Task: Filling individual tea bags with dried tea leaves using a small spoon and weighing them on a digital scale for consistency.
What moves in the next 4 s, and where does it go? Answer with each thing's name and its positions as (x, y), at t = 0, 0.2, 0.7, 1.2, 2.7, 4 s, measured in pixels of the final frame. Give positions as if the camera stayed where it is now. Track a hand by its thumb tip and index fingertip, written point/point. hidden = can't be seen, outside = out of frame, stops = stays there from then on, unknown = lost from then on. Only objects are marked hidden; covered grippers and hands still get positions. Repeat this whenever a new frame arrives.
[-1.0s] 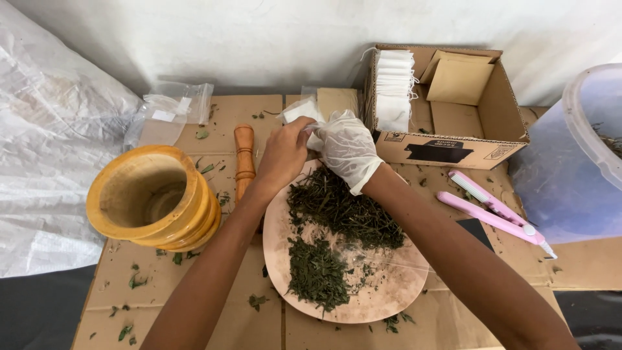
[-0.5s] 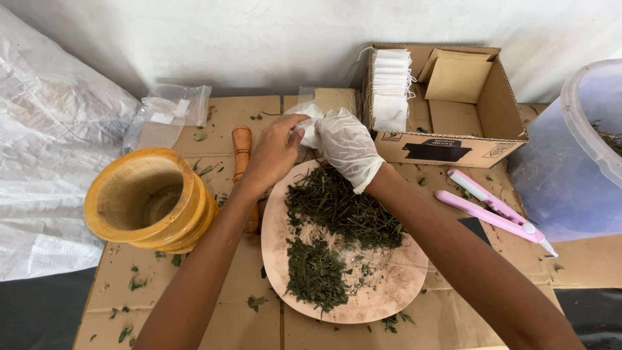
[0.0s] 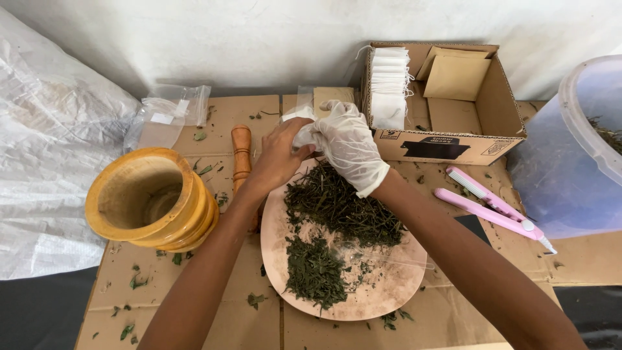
white drawstring tea bag: hidden (320, 134) (356, 170) (344, 197) (337, 209) (337, 208)
left hand: (313, 146)/(315, 123) (314, 146)/(314, 123) (325, 181)/(328, 174) (318, 203)/(324, 200) (345, 228)/(348, 213) (338, 226)/(332, 207)
right hand: (306, 136)/(313, 129) (324, 129)/(323, 124) (388, 162)/(382, 164) (370, 196)/(366, 194) (343, 221)/(340, 216) (353, 221)/(351, 213)

